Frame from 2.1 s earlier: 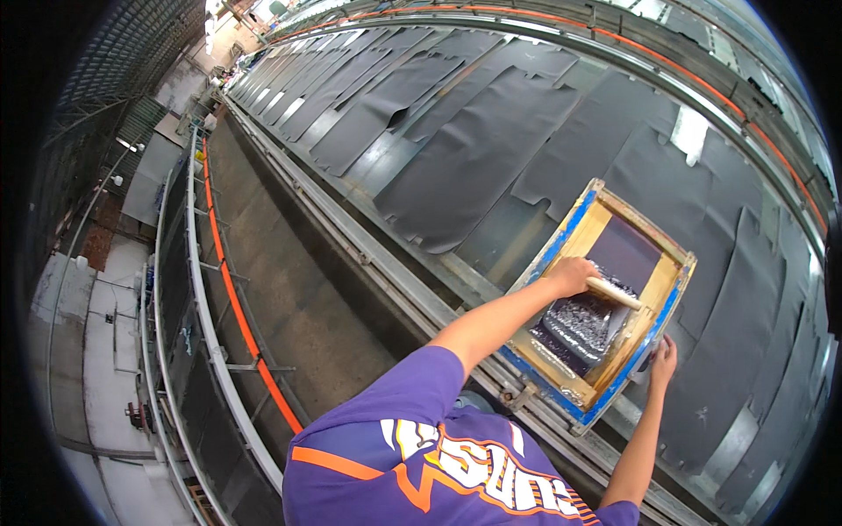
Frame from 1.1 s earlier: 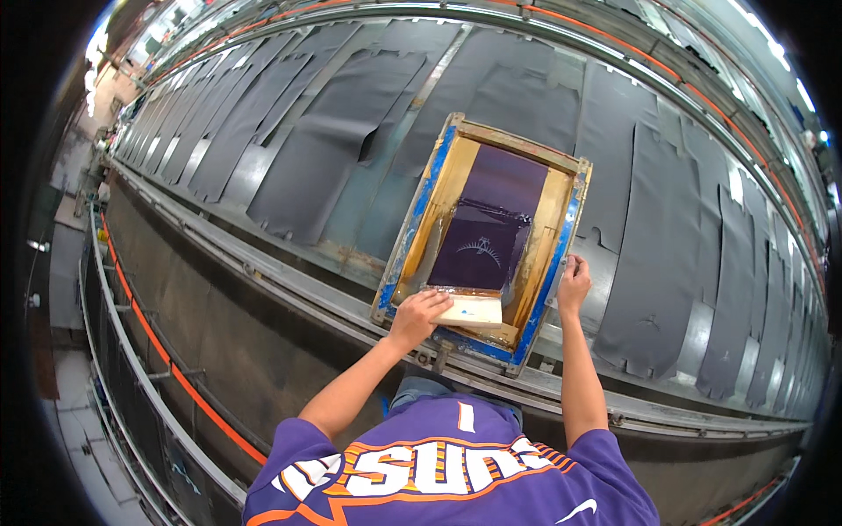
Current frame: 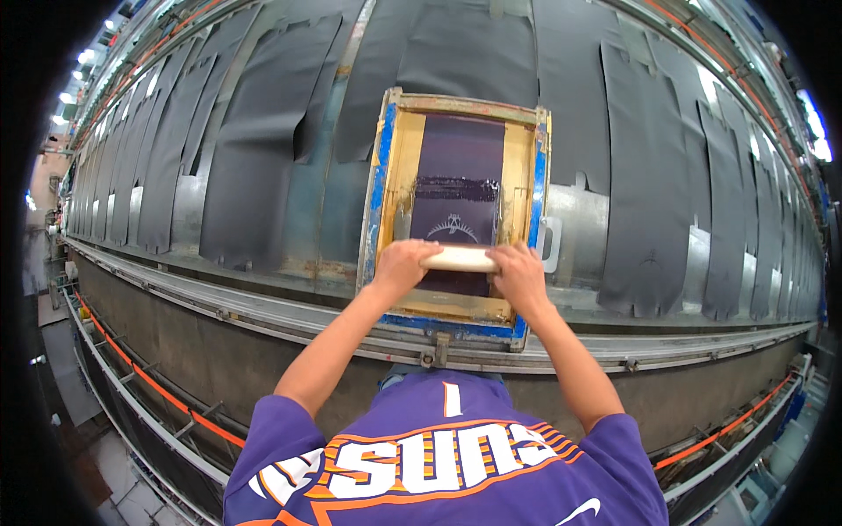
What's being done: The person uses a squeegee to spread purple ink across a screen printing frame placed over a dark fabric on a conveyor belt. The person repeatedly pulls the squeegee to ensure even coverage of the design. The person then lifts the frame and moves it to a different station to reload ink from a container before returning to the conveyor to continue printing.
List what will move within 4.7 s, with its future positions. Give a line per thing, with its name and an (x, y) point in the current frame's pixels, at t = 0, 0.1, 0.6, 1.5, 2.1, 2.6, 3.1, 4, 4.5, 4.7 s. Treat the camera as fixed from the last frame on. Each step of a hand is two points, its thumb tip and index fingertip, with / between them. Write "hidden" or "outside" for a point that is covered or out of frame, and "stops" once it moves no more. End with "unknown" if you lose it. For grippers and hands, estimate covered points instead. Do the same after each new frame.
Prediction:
wooden screen printing frame with blue tape: (457, 214) (457, 214) (457, 214) (447, 216) (453, 212) (453, 216) (453, 216) (453, 216) (448, 218) (409, 208)
wooden squeegee: (458, 259) (462, 215) (457, 270) (451, 287) (441, 296) (458, 199) (456, 256) (453, 201) (425, 301) (400, 302)
left hand: (421, 255)/(440, 242) (426, 221)/(443, 206) (419, 267)/(438, 252) (419, 305)/(435, 283) (407, 313)/(423, 297) (421, 206)/(439, 192) (415, 254)/(436, 241) (421, 217)/(436, 198) (391, 313)/(407, 292) (363, 314)/(380, 294)
right hand: (498, 268)/(491, 248) (501, 230)/(495, 211) (493, 281)/(497, 259) (550, 210)/(546, 205) (546, 219)/(544, 215) (508, 210)/(514, 192) (493, 267)/(487, 248) (543, 216)/(544, 211) (561, 206)/(559, 203) (537, 206)/(535, 202)

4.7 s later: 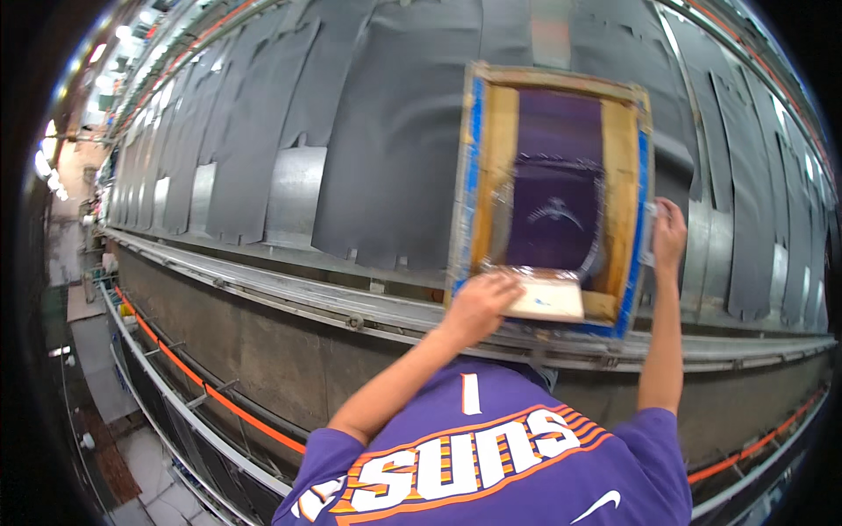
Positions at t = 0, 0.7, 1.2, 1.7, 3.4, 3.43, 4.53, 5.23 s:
wooden screen printing frame with blue tape: (556, 197) (448, 173) (442, 174) (432, 174) (405, 197) (400, 193) (439, 189) (438, 188)
wooden squeegee: (539, 296) (392, 283) (377, 286) (359, 293) (365, 294) (365, 295) (431, 257) (433, 254)
left hand: (495, 309)/(519, 287) (346, 302)/(372, 271) (347, 287)/(366, 267) (334, 292)/(349, 272) (343, 297)/(354, 276) (344, 298)/(355, 277) (392, 269)/(407, 247) (394, 252)/(417, 239)
right hand: (659, 205)/(655, 201) (536, 192)/(534, 187) (528, 197)/(526, 192) (516, 206)/(519, 196) (661, 288)/(665, 313) (657, 284)/(661, 310) (553, 183)/(554, 184) (471, 269)/(464, 244)

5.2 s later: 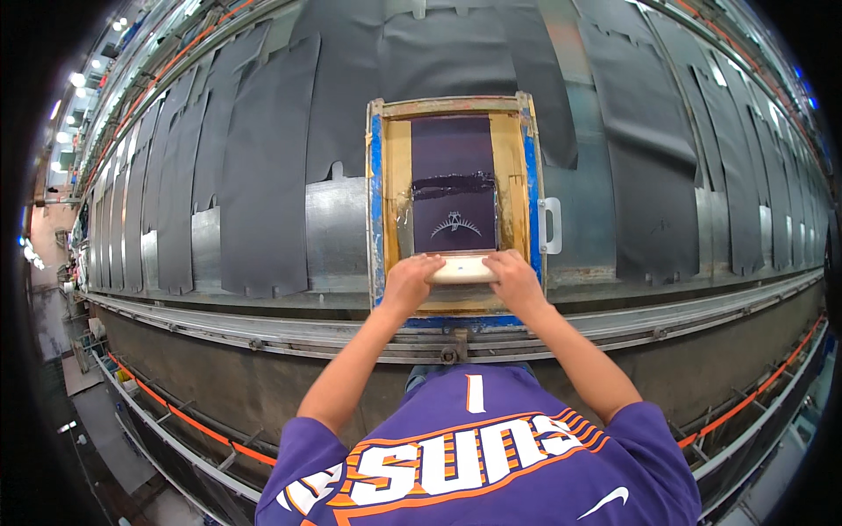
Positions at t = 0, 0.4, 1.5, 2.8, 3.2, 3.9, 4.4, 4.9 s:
wooden screen printing frame with blue tape: (454, 210) (454, 210) (455, 211) (454, 211) (454, 211) (454, 211) (367, 209) (293, 224)
wooden squeegee: (460, 270) (465, 233) (473, 288) (462, 258) (461, 189) (455, 197) (389, 288) (297, 301)
left hand: (424, 273)/(442, 259) (431, 240)/(443, 228) (448, 311)/(459, 285) (423, 265)/(444, 248) (426, 200)/(440, 185) (426, 210)/(437, 193) (363, 308)/(371, 283) (278, 315)/(283, 297)
right hand: (494, 276)/(486, 257) (503, 243)/(497, 229) (550, 191)/(546, 189) (499, 269)/(490, 248) (500, 195)/(490, 177) (542, 198)/(542, 193) (468, 182)/(466, 182) (361, 205)/(365, 203)

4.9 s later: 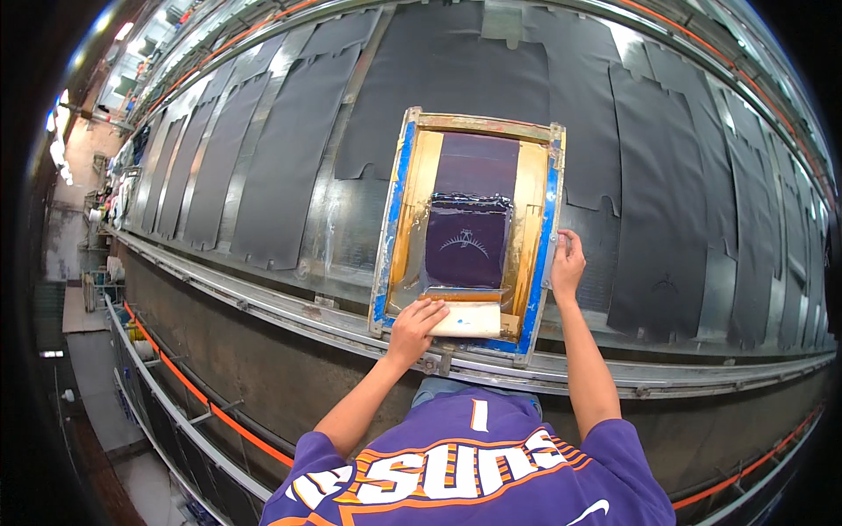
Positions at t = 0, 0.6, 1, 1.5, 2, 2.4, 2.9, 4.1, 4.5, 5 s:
wooden screen printing frame with blue tape: (470, 231) (473, 232) (473, 232) (473, 232) (473, 232) (416, 215) (293, 211) (303, 212) stops
wooden squeegee: (462, 317) (475, 215) (472, 277) (471, 288) (474, 235) (412, 303) (284, 271) (293, 219) (293, 259) (300, 217)
left hand: (428, 327)/(447, 309) (442, 224)/(459, 206) (432, 277)/(452, 265) (431, 285)/(453, 275) (439, 249)/(460, 230) (381, 316)/(393, 290) (266, 275)/(272, 262) (276, 222)/(283, 212) (274, 254)/(282, 248) (281, 232)/(288, 214)
right hand: (562, 236)/(560, 234) (514, 229)/(514, 207) (504, 292)/(500, 271) (502, 309)/(500, 284) (562, 231)/(563, 228) (517, 207)/(519, 206) (351, 206)/(355, 203) (318, 228)/(310, 211) (313, 274)/(309, 255) (368, 204)/(372, 201)

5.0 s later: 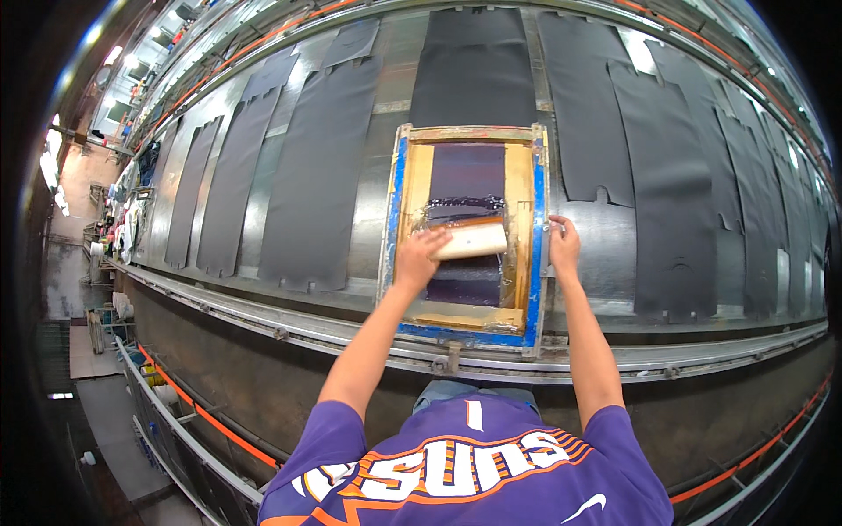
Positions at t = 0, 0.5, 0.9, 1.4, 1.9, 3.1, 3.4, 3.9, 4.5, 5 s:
wooden screen printing frame with blue tape: (467, 234) (371, 225) (311, 224) (311, 227) (311, 227) (304, 228) (243, 230) (244, 234) (237, 231) (237, 231)
wooden squeegee: (467, 239) (375, 301) (307, 299) (312, 229) (310, 254) (305, 293) (244, 284) (230, 290) (231, 261) (232, 252)
left hand: (434, 259)/(450, 236) (348, 314)/(357, 294) (283, 306)/(291, 293) (290, 238)/(296, 225) (290, 256)/(298, 249) (288, 307)/(292, 289) (233, 293)/(234, 279) (219, 293)/(223, 283) (222, 266)/(226, 257) (221, 256)/(228, 248)
right hand: (552, 223)/(550, 220) (465, 213)/(465, 212) (377, 219)/(381, 216) (315, 232)/(327, 207) (334, 263)/(328, 247) (366, 204)/(371, 201) (281, 217)/(285, 214) (270, 224)/(276, 221) (243, 270)/(240, 257) (245, 261)/(240, 248)

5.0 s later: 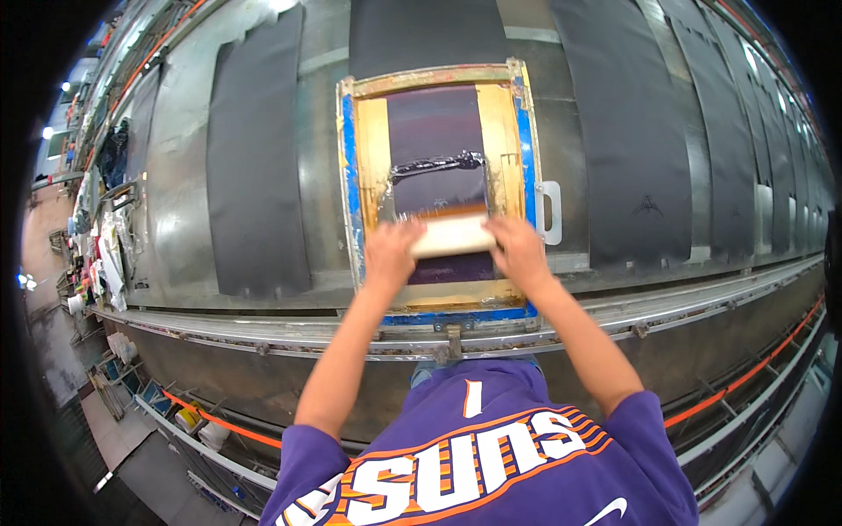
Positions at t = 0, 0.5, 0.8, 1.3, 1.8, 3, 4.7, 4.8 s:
wooden screen printing frame with blue tape: (439, 193) (439, 193) (433, 198) (264, 220) (268, 218) (268, 218) (124, 311) (118, 320)
wooden squeegee: (447, 234) (431, 173) (445, 268) (294, 295) (282, 285) (275, 274) (126, 350) (124, 358)
left hand: (399, 246)/(422, 228) (396, 198)/(406, 174) (404, 290)/(423, 267) (269, 312)/(271, 291) (255, 297)/(260, 281) (255, 280)/(258, 264) (132, 366)/(134, 348) (130, 374)/(132, 359)
right hand: (497, 245)/(486, 225) (536, 177)/(536, 170) (550, 161)/(547, 156) (333, 199)/(341, 194) (335, 202)/(346, 191) (304, 288)/(297, 266) (134, 290)/(134, 264) (117, 290)/(116, 269)

